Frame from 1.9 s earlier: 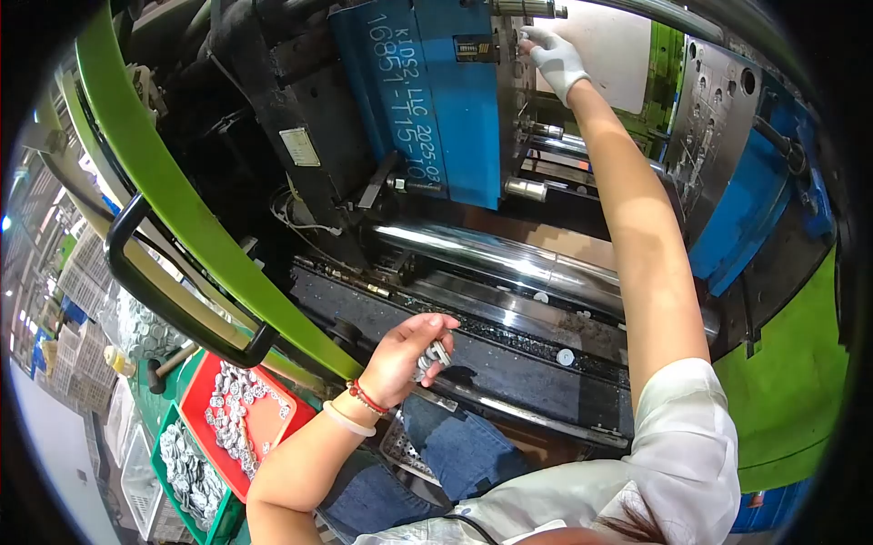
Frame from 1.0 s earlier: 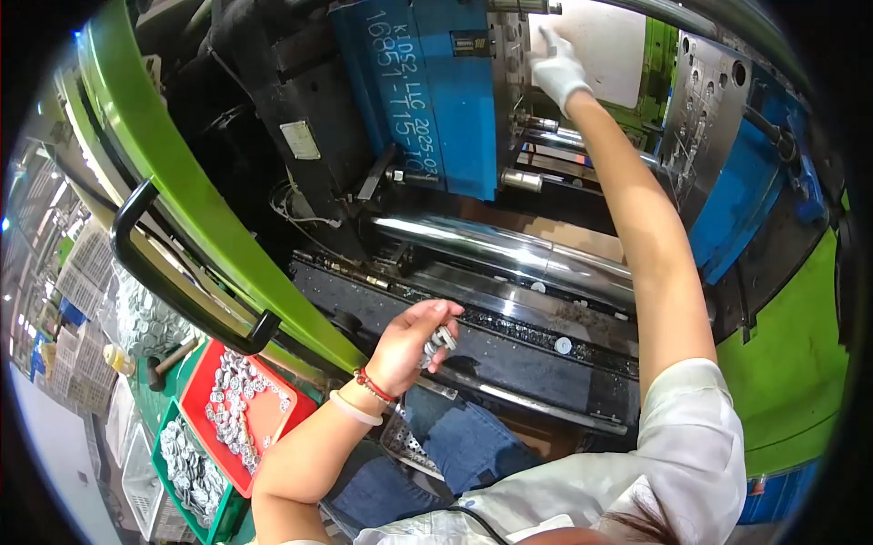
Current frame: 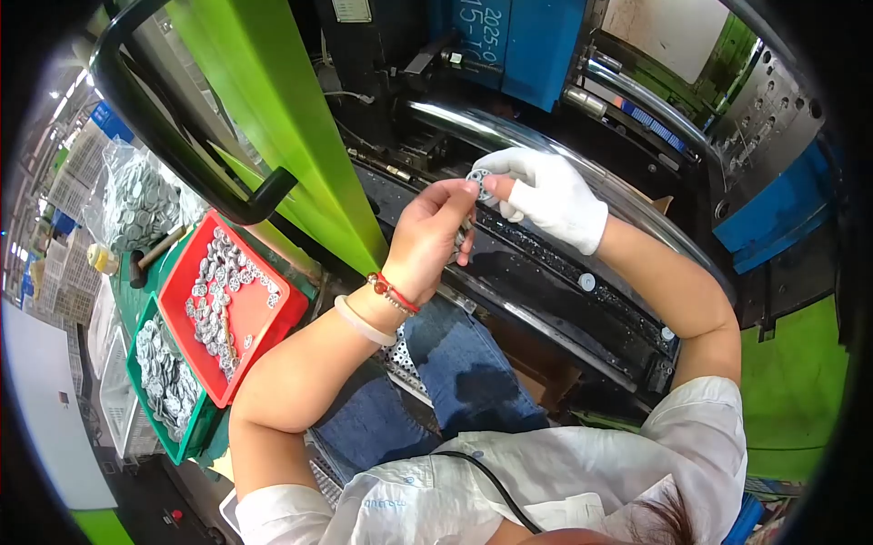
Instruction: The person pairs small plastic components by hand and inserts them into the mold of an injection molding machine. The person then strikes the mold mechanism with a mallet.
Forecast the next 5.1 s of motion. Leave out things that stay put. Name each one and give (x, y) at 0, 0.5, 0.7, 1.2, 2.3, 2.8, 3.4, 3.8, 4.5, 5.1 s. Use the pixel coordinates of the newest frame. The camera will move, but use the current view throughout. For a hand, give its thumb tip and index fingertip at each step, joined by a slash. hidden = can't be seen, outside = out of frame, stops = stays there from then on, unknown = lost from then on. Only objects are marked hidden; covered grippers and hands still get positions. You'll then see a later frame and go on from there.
bunch of small gray plastic parts: (460, 241) (464, 264) (469, 269) (481, 263) (500, 238) (500, 236) (500, 235) (470, 211) stops
gray round plastic component: (480, 184) (495, 211) (500, 217) (628, 45) (606, 20) (601, 18) hidden hidden hidden hidden
gray round plastic component: hidden hidden hidden hidden hidden hidden hidden (478, 185) (488, 159) (489, 150)
left hand: (472, 187)/(480, 194) (479, 201)/(486, 232) (484, 204)/(494, 235) (495, 201)/(515, 225) (519, 197)/(527, 213) unknown
right hand: (491, 182)/(482, 173) (511, 222)/(477, 195) (525, 240)/(488, 200) (630, 45)/(631, 33) (606, 19)/(610, 12) (606, 16)/(612, 11) (639, 27)/(652, 18) (493, 191)/(501, 179) (501, 154)/(477, 145) (504, 165)/(482, 129)

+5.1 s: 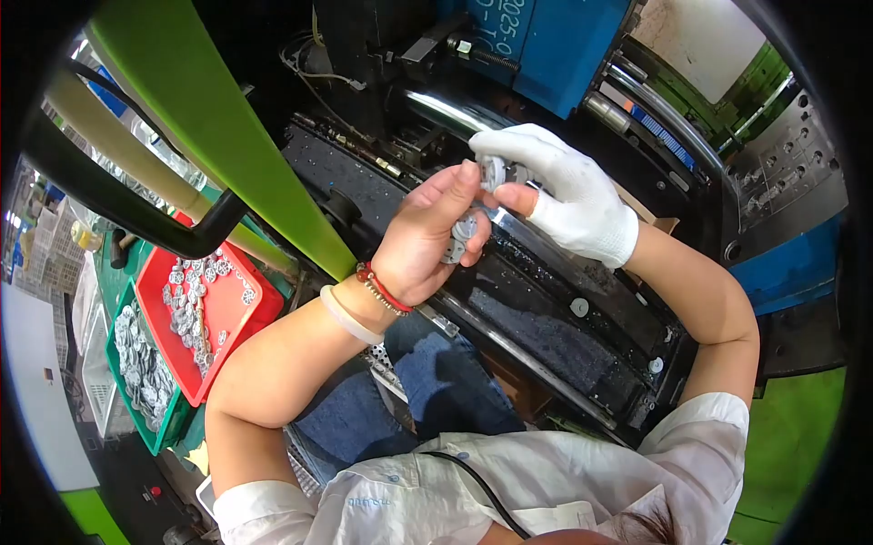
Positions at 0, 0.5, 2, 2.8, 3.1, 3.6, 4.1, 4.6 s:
gray round plastic component: (491, 172) (692, 21) (647, 1) hidden hidden hidden hidden hidden
left hand: (465, 159)/(498, 179) (469, 164)/(498, 180) (481, 171)/(504, 188) (481, 173)/(504, 190) (465, 163)/(499, 187) (440, 159)/(487, 190) (467, 166)/(484, 180) (461, 156)/(488, 197)
right hand: (507, 193)/(485, 144) (695, 18)/(698, 11) (649, 3)/outside (650, 12)/outside (654, 5)/outside (487, 227)/(470, 208) (501, 162)/(492, 130) (502, 176)/(481, 138)

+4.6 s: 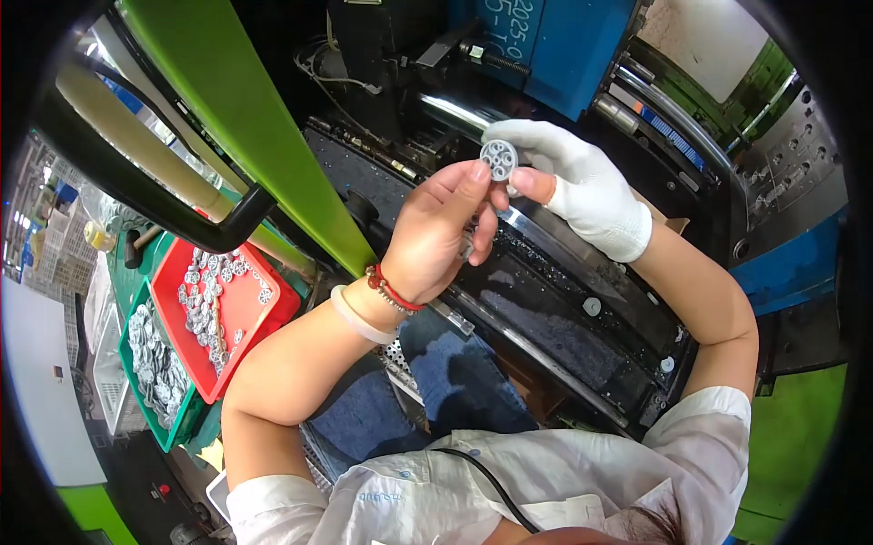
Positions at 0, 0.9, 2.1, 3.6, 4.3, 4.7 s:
bunch of small gray plastic parts: (467, 244) (493, 239) (495, 238) hidden hidden hidden
gray round plastic component: (498, 159) outside outside hidden hidden hidden
left hand: (477, 158)/(503, 196) (511, 180)/(522, 195) (515, 178)/(524, 195) (517, 247)/(519, 251) (236, 406)/(256, 390) (206, 330)/(199, 318)
right hand: (516, 176)/(495, 140) outside outside (709, 45)/(703, 35) (643, 370)/(650, 278) (374, 371)/(370, 371)

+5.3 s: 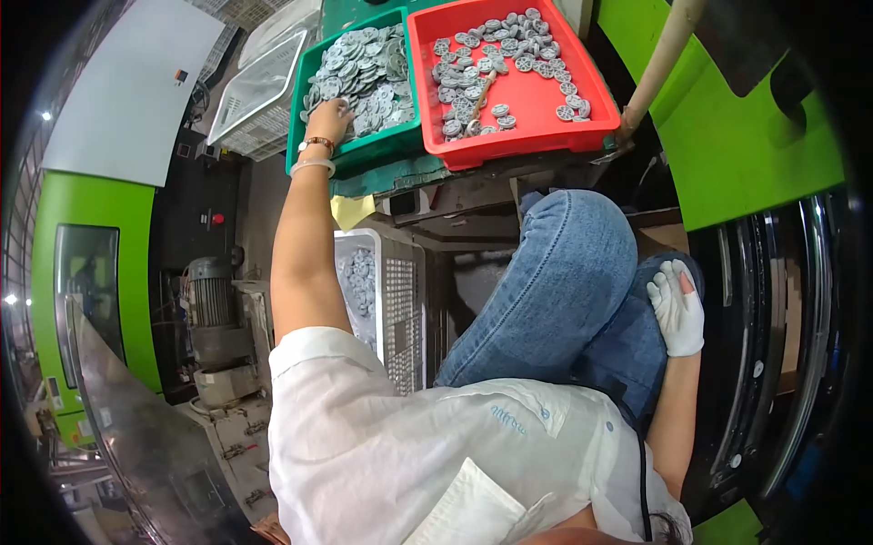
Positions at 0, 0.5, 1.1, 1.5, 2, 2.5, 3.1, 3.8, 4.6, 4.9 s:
gray plastic disc with holes: hidden hidden hidden (789, 310) (802, 313) (809, 318) hidden hidden hidden hidden
left hand: (353, 115)/(347, 107) (359, 122)/(360, 109) (437, 87)/(443, 67) (792, 310)/(808, 302) (805, 299)/(796, 302) (808, 304)/(796, 315) (797, 310)/(793, 311) (797, 300)/(792, 299) (795, 306)/(791, 305) (795, 309)/(792, 308)
right hand: (688, 273)/(678, 262) (687, 276)/(677, 267) (684, 282)/(669, 283) (776, 321)/(768, 303) (805, 324)/(792, 319) (808, 345)/(819, 296) unknown

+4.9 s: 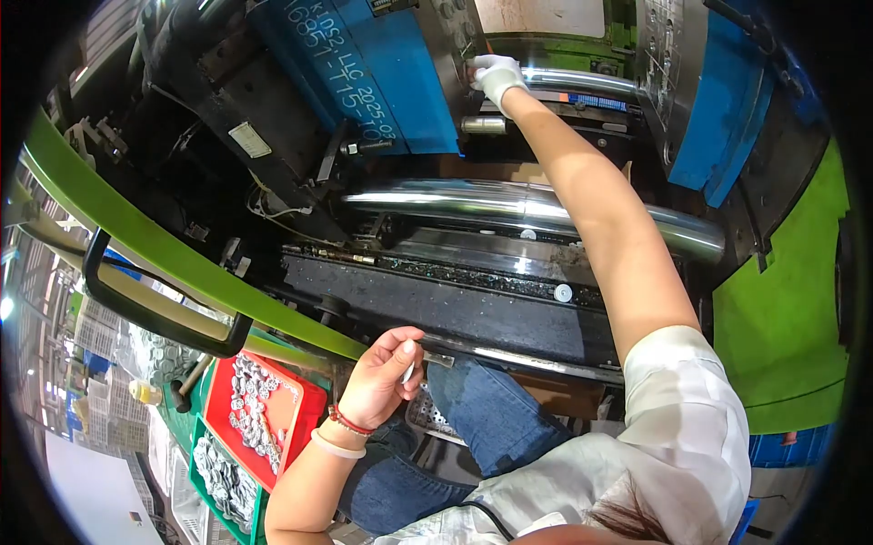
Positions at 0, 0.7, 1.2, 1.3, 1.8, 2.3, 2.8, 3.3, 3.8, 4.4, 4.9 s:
gray plastic disc with holes: (408, 371) (409, 372) (381, 344) (385, 352) (378, 344) (363, 348) (498, 73) (484, 62) (478, 58) (479, 60) hidden
left hand: (410, 344)/(421, 334) (410, 345)/(421, 336) (393, 352)/(363, 302) (393, 356)/(353, 305) (368, 347)/(377, 330) (352, 347)/(355, 338) (381, 344)/(389, 328) (394, 317)/(405, 305) stops
right hand: (472, 70)/(469, 64) (473, 73)/(469, 66) (386, 282)/(389, 268) (386, 338)/(387, 320) (368, 343)/(376, 321) (361, 373)/(352, 325) (490, 69)/(498, 57) (480, 61)/(485, 50) (478, 57)/(478, 48) (488, 60)/(481, 52) (485, 58)/(481, 50)

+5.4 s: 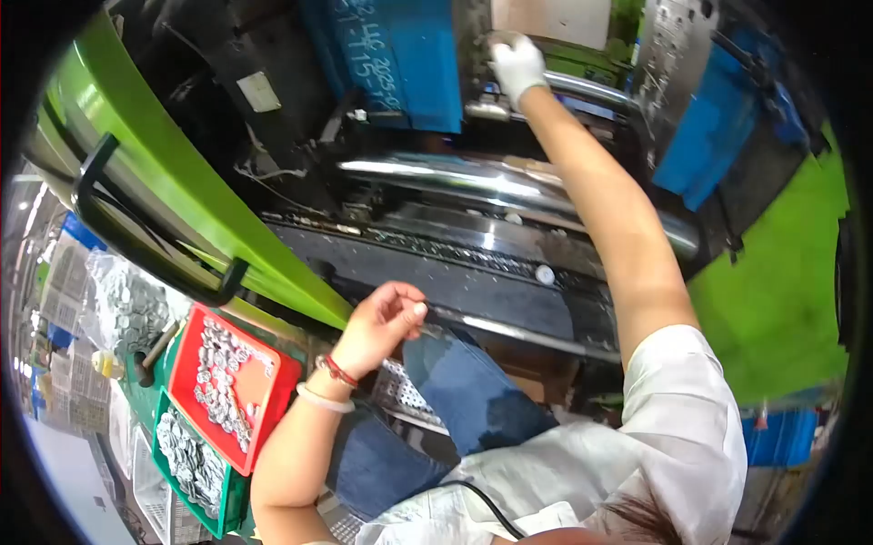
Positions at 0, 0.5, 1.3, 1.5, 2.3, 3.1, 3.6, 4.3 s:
blue and yellow mallet: hidden (671, 478) (637, 480) (644, 485) (598, 235) (520, 19) (525, 7) (557, 28)
left hand: (422, 308)/(423, 300) (429, 340)/(431, 332) (428, 340)/(427, 332) (436, 340)/(434, 333) (391, 365)/(392, 354) (389, 348)/(391, 339) stops
right hand: (490, 37)/(492, 36) (604, 437)/(599, 426) (616, 509)/(623, 509) (628, 512)/(633, 514) (587, 282)/(580, 291) (510, 45)/(485, 66) (513, 29)/(483, 53) (537, 41)/(500, 54)

